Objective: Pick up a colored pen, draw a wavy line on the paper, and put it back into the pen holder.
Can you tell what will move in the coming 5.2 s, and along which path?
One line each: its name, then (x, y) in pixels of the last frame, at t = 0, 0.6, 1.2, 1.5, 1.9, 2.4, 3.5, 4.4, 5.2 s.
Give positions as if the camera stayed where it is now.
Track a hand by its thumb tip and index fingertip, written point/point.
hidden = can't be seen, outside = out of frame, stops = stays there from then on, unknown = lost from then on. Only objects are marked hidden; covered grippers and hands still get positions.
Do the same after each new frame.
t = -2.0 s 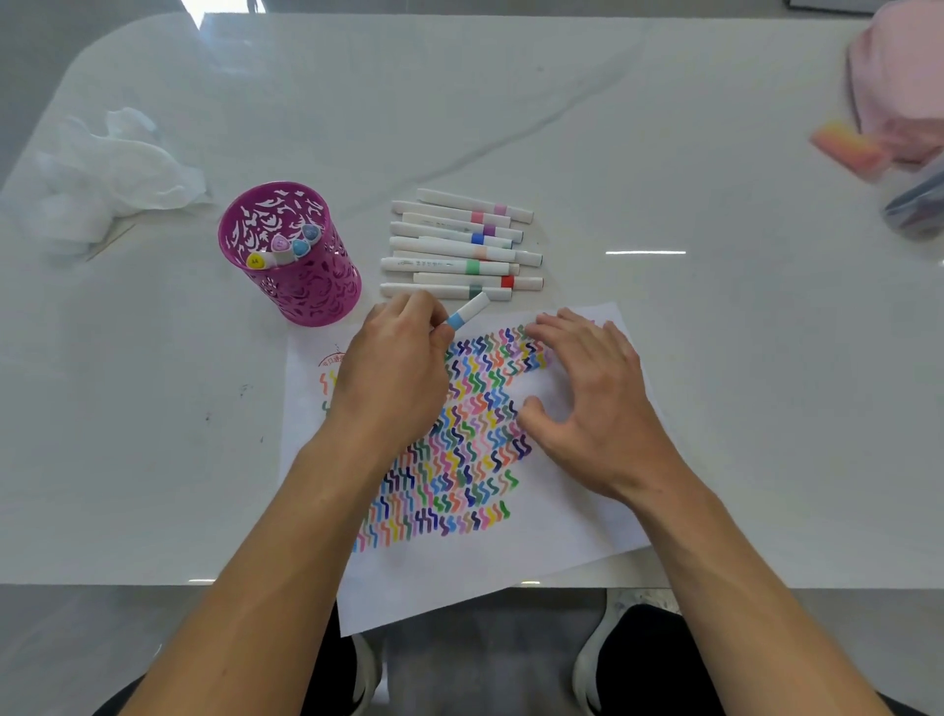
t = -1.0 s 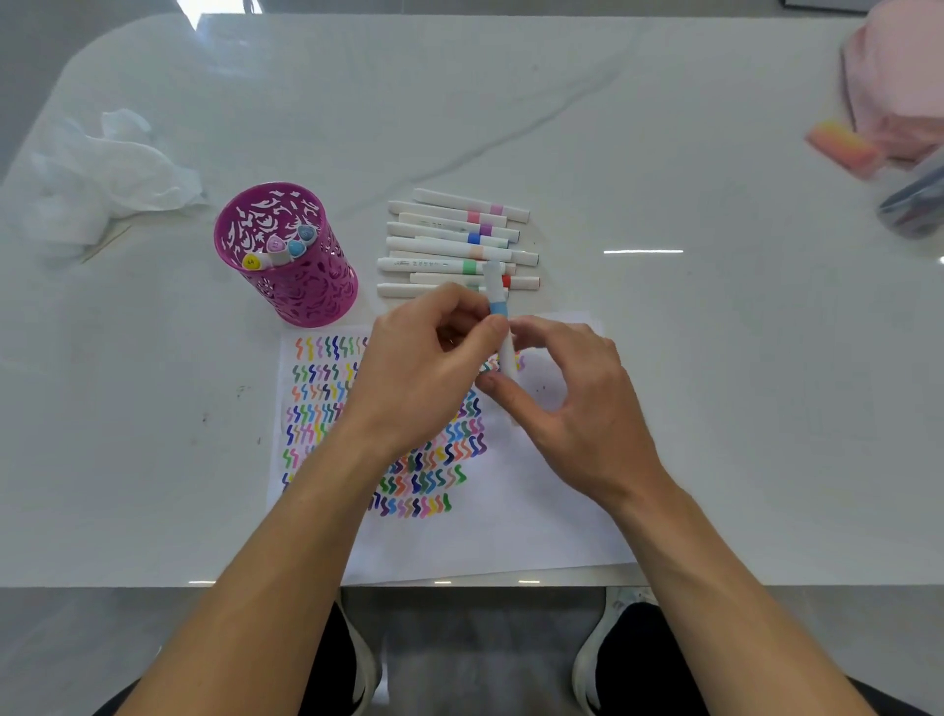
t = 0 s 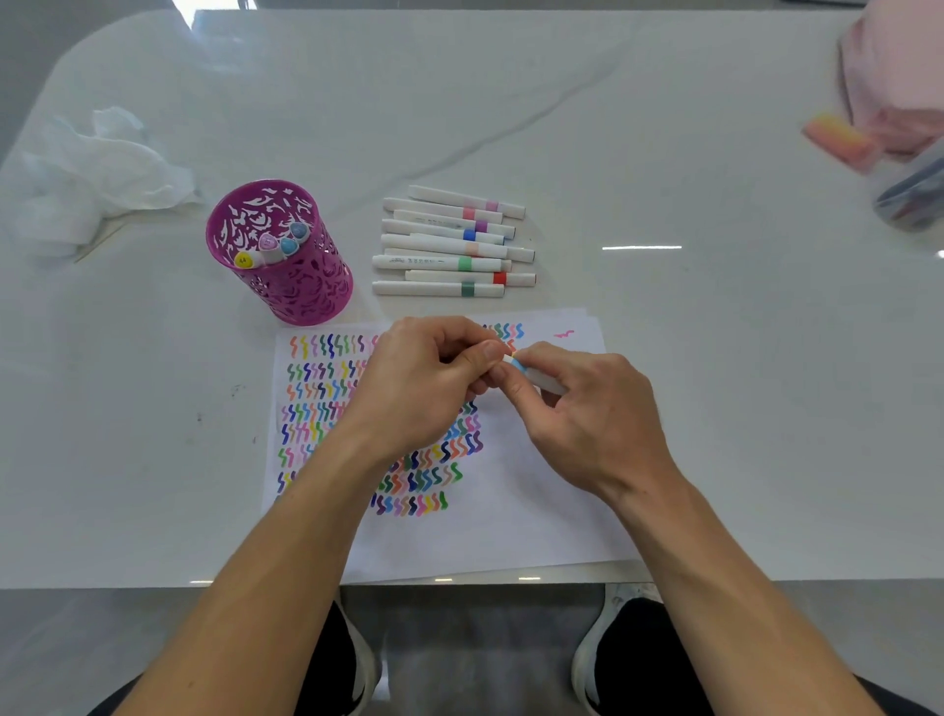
white marker with light blue band: (533, 373) (563, 336) (549, 391) (540, 404) (534, 406) (531, 414) (548, 331) (556, 331) (421, 275)
left hand: (490, 342)/(501, 351) (459, 309)/(467, 302) (451, 357)/(450, 338) (449, 362)/(450, 344) (445, 362)/(446, 344) (446, 363)/(447, 345) (467, 338)/(486, 326) (480, 340)/(499, 327) (406, 248)/(396, 237)
right hand: (500, 357)/(508, 375) (560, 337)/(559, 296) (511, 368)/(510, 359) (499, 387)/(521, 392) (494, 387)/(517, 398) (488, 406)/(513, 409) (529, 334)/(520, 326) (554, 319)/(540, 332) (549, 309)/(530, 330)

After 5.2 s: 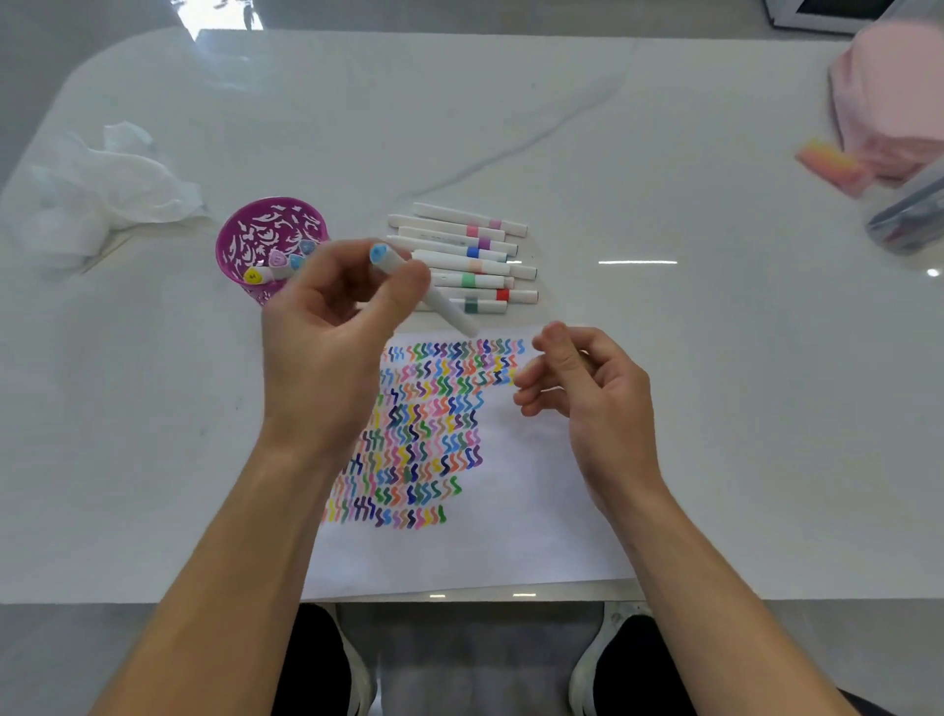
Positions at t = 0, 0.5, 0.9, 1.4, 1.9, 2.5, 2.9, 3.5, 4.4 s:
white marker with light blue band: (428, 292) (218, 210) (244, 253) (265, 266) stops
white marker with gray-green band: (454, 306) (454, 306) (454, 306) (454, 306) (454, 306) (452, 307) (443, 317) (516, 340) (528, 390)
left hand: (415, 267)/(405, 257) (174, 196)/(145, 170) (218, 252)/(202, 203) (227, 263)/(251, 230) (349, 270)/(343, 233) (428, 321)/(432, 290) (421, 317)/(423, 304) (512, 349)/(513, 340) (490, 357)/(505, 359)
right hand: (553, 327)/(533, 346) (533, 340)/(519, 351) (537, 333)/(516, 344) (537, 337)/(511, 346) (546, 336)/(520, 346) (554, 355)/(540, 365) (539, 365)/(534, 367) (530, 344)/(519, 337) (495, 379)/(496, 385)

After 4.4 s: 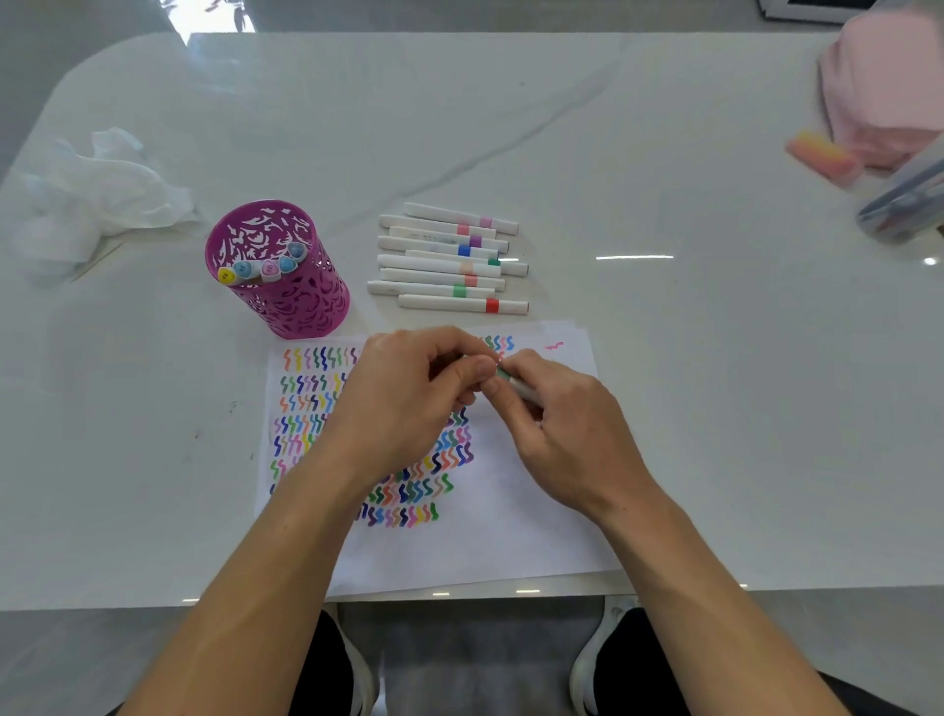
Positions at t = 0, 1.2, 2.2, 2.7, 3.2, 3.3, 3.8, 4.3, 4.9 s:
white marker with gray-green band: (519, 387) (548, 364) (530, 412) (536, 415) (572, 338) (573, 337) (544, 348) (548, 348) (444, 288)
left hand: (481, 356)/(496, 356) (448, 375)/(451, 355) (445, 377)/(450, 357) (445, 377)/(450, 357) (446, 341)/(455, 321) (442, 339)/(453, 325) (467, 359)/(482, 349) (474, 366)/(483, 356) (434, 293)/(421, 277)
right hand: (487, 377)/(488, 382) (507, 372)/(499, 343) (487, 390)/(515, 400) (493, 396)/(520, 407) (534, 344)/(529, 336) (549, 337)/(531, 331) (525, 346)/(523, 347) (531, 346)/(522, 352) (523, 337)/(508, 344)

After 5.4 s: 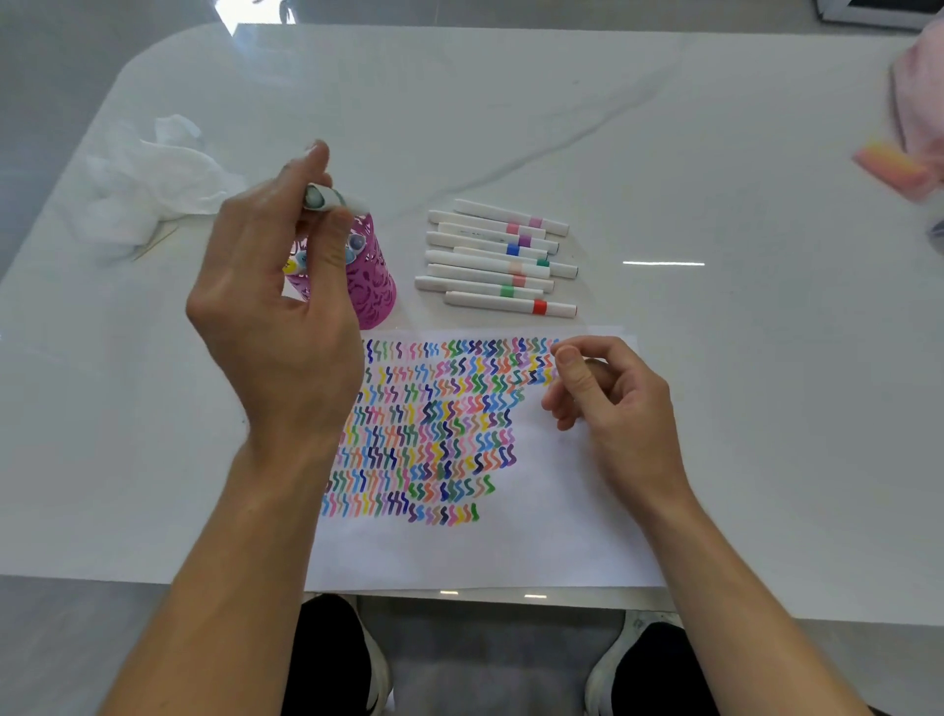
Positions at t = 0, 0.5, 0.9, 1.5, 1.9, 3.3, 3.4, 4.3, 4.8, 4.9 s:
white marker with gray-green band: (333, 201) (335, 232) stops
white marker with red band: (510, 304) (510, 304) (510, 304) (510, 304) (510, 304) (573, 364) (578, 361) (563, 401) (600, 359) (600, 349)
left hand: (325, 208)/(305, 158) (335, 226)/(332, 198) (363, 259)/(329, 216) (422, 264)/(425, 230) (485, 315)/(505, 277) (557, 366)/(569, 362) (549, 360)/(566, 364) (532, 359)/(531, 376) (497, 328)/(497, 327) (504, 340)/(502, 332)
right hand: (565, 354)/(554, 357) (565, 354)/(554, 357) (566, 355)/(553, 357) (570, 351)/(556, 354) (581, 358)/(568, 358) (578, 345)/(565, 333) (579, 346)/(566, 338) (528, 383)/(534, 396) (593, 362)/(607, 331) (594, 361)/(589, 330)

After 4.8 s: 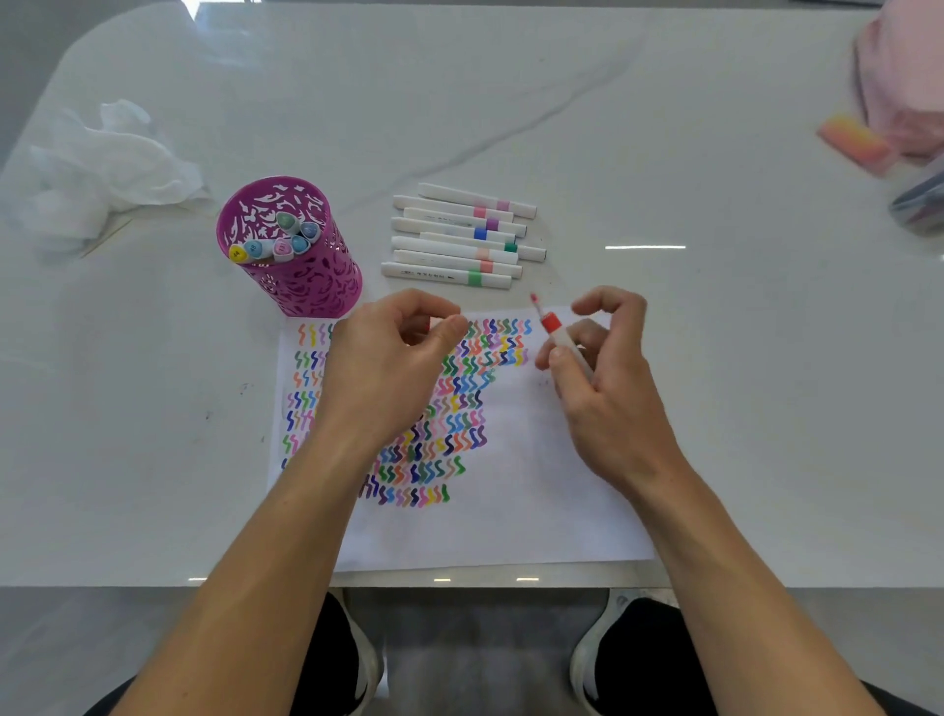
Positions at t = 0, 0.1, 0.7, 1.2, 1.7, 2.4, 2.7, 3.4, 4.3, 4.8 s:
white marker with red band: (563, 341) (562, 331) (564, 353) (556, 383) (561, 390) (563, 389) (566, 389) (602, 337) (584, 341) (563, 336)
left hand: (461, 313)/(462, 313) (470, 326)/(467, 317) (464, 358)/(458, 342) (457, 361)/(451, 342) (456, 361)/(451, 345) (456, 361)/(451, 348) (458, 359)/(452, 348) (475, 312)/(481, 297) (482, 332)/(488, 313) (488, 332)/(502, 319)
right hand: (560, 344)/(572, 313) (560, 344)/(553, 312) (530, 351)/(523, 354) (519, 369)/(518, 355) (517, 376)/(527, 383) (522, 378)/(530, 390) (525, 379)/(528, 388) (562, 320)/(556, 320) (546, 322)/(546, 329) (540, 324)/(534, 334)

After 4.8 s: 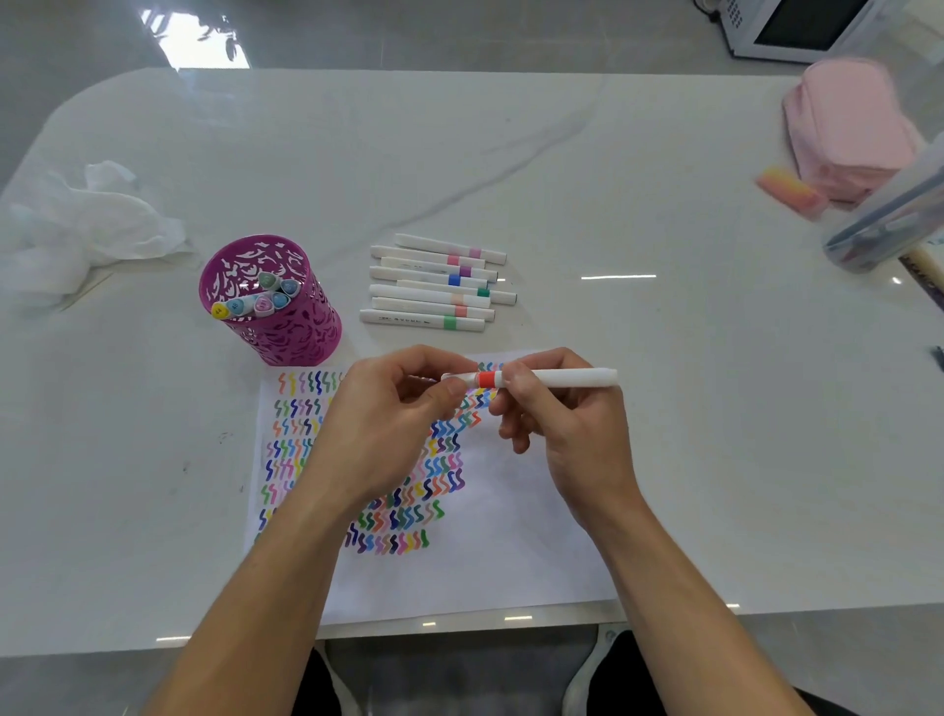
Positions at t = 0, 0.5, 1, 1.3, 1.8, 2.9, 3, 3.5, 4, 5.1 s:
white marker with red band: (533, 378) (531, 379) (409, 295) (287, 241) (237, 267) (257, 286) stops
white marker with light green band: (422, 320) (422, 320) (422, 320) (422, 320) (422, 320) (422, 320) (422, 320) (423, 323) (420, 356) (506, 384)
left hand: (462, 377)/(474, 365) (453, 384)/(471, 373) (373, 298)/(363, 274) (247, 244)/(225, 213) (205, 248)/(184, 205) (339, 293)/(343, 261) (373, 308)/(384, 277) (410, 350)/(423, 309) (417, 355)/(412, 344) (488, 362)/(491, 327)
right hand: (510, 368)/(505, 377) (505, 374)/(497, 378) (502, 368)/(501, 354) (505, 374)/(503, 364) (508, 373)/(504, 360) (518, 370)/(507, 361) (522, 371)/(510, 362) (521, 386)/(513, 377) (509, 400)/(502, 393) (491, 384)/(496, 392)

